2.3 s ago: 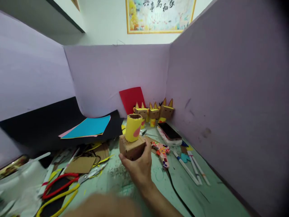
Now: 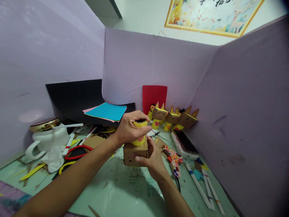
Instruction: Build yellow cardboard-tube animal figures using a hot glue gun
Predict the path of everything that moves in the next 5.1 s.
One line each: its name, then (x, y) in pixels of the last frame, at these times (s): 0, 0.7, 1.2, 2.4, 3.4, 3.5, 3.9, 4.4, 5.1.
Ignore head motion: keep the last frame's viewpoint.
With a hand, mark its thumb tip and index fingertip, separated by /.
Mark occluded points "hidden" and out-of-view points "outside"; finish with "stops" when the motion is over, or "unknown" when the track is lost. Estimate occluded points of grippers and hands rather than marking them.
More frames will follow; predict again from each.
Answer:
cardboard animal figure with box head and yellow tube body: (136, 149) (137, 146) (133, 148) (142, 140) (147, 148) (145, 146) (136, 142) (143, 156) (144, 160)
left hand: (152, 127)/(151, 123) (133, 123)/(130, 112) (139, 126)/(140, 120) (139, 144)/(141, 127) (143, 148)/(142, 132) (141, 147)/(140, 131) (131, 142)/(132, 130) (137, 155)/(140, 137) (138, 160)/(138, 138)
right hand: (134, 159)/(141, 137) (137, 157)/(139, 135) (132, 161)/(137, 138) (158, 139)/(151, 132) (172, 127)/(169, 125) (173, 127)/(170, 126) (177, 133)/(174, 131) (157, 120)/(151, 118) (153, 128)/(149, 127)

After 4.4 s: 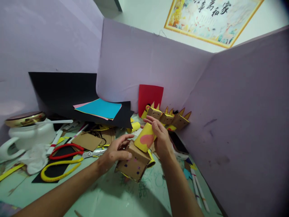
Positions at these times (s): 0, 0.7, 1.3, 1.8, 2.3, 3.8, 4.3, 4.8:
cardboard animal figure with box head and yellow tube body: (137, 157) (138, 161) (137, 147) (128, 135) (130, 137) (132, 139) (133, 138) (133, 141)
colorful patterned hot glue gun: (166, 157) (166, 157) (166, 157) (166, 157) (169, 156) (152, 149) (157, 148) (161, 145)
left hand: (131, 155)/(135, 136) (131, 161)/(133, 137) (130, 148)/(129, 132) (124, 135)/(118, 124) (127, 138)/(120, 125) (133, 147)/(123, 127) (132, 146)/(123, 126) (129, 143)/(123, 127)
right hand: (154, 120)/(147, 117) (149, 128)/(144, 127) (169, 126)/(158, 121) (175, 151)/(175, 156) (165, 153)/(171, 161) (149, 158)/(145, 150) (152, 156)/(148, 149) (156, 153)/(156, 149)

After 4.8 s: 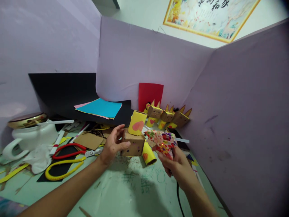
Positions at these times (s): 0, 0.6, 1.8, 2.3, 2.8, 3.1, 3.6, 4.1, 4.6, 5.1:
cardboard animal figure with box head and yellow tube body: (134, 139) (132, 138) (141, 152) (141, 152) (139, 147) (131, 133) (135, 132) (123, 120) (133, 127) (137, 138)
colorful patterned hot glue gun: (162, 142) (160, 146) (160, 150) stops
left hand: (130, 142)/(124, 126) (128, 137)/(125, 127) (135, 151)/(133, 134) (135, 151)/(134, 134) (134, 146)/(133, 132) (126, 133)/(125, 125) (125, 134)/(126, 125) (121, 128)/(122, 119) (139, 149)/(142, 142) (133, 139)/(130, 122)
right hand: (157, 150)/(157, 147) (157, 147)/(158, 151) (149, 129)/(149, 116) (149, 128)/(149, 116) unknown

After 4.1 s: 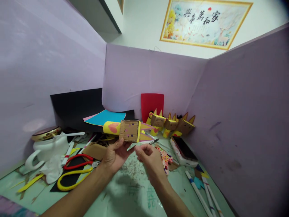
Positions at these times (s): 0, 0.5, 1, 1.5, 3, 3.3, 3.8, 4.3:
cardboard animal figure with box head and yellow tube body: (126, 130) (136, 136) (140, 147) (131, 136) (135, 147) (136, 148) (136, 149) (144, 137)
left hand: (125, 138)/(126, 130) (142, 158)/(145, 151) (136, 148)/(133, 132) (126, 135)/(127, 130) (137, 150)/(131, 131) (138, 153)/(132, 130) (137, 154)/(132, 128) (143, 164)/(142, 146)
right hand: (137, 145)/(140, 149) (147, 137)/(148, 132) (148, 141)/(145, 128) (142, 149)/(143, 139) (126, 167)/(131, 155) (127, 166)/(130, 155) (130, 163)/(129, 156) (125, 166)/(132, 149)

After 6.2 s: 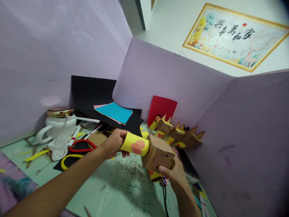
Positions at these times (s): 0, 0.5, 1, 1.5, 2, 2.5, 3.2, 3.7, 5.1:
cardboard animal figure with box head and yellow tube body: (153, 152) (149, 152) (149, 153) (149, 154) (148, 154) (148, 154) (152, 149) (150, 129) (148, 145)
left hand: (132, 145)/(135, 143) (131, 144)/(130, 146) (130, 144)/(130, 147) (134, 145)/(131, 149) (132, 149)/(130, 151) (130, 146)/(131, 146) (135, 148)/(134, 144) unknown
right hand: (159, 168)/(157, 151) (153, 166)/(155, 151) (153, 166)/(154, 152) (153, 166)/(153, 155) (152, 167)/(153, 155) (152, 166)/(153, 155) (161, 147)/(168, 140) (156, 129)/(163, 123) (149, 148)/(155, 132)

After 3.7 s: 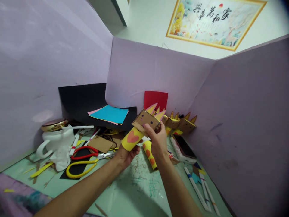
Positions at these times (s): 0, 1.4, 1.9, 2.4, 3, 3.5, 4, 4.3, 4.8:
cardboard animal figure with box head and yellow tube body: (143, 125) (144, 139) (143, 140) (143, 140) (143, 140) (148, 139) (136, 135) (138, 134) (140, 134)
right hand: (147, 124)/(155, 117) (145, 141)/(149, 126) (143, 144)/(148, 128) (142, 144)/(150, 129) (142, 146)/(149, 129) (152, 140)/(151, 132) (143, 148)/(146, 133) unknown

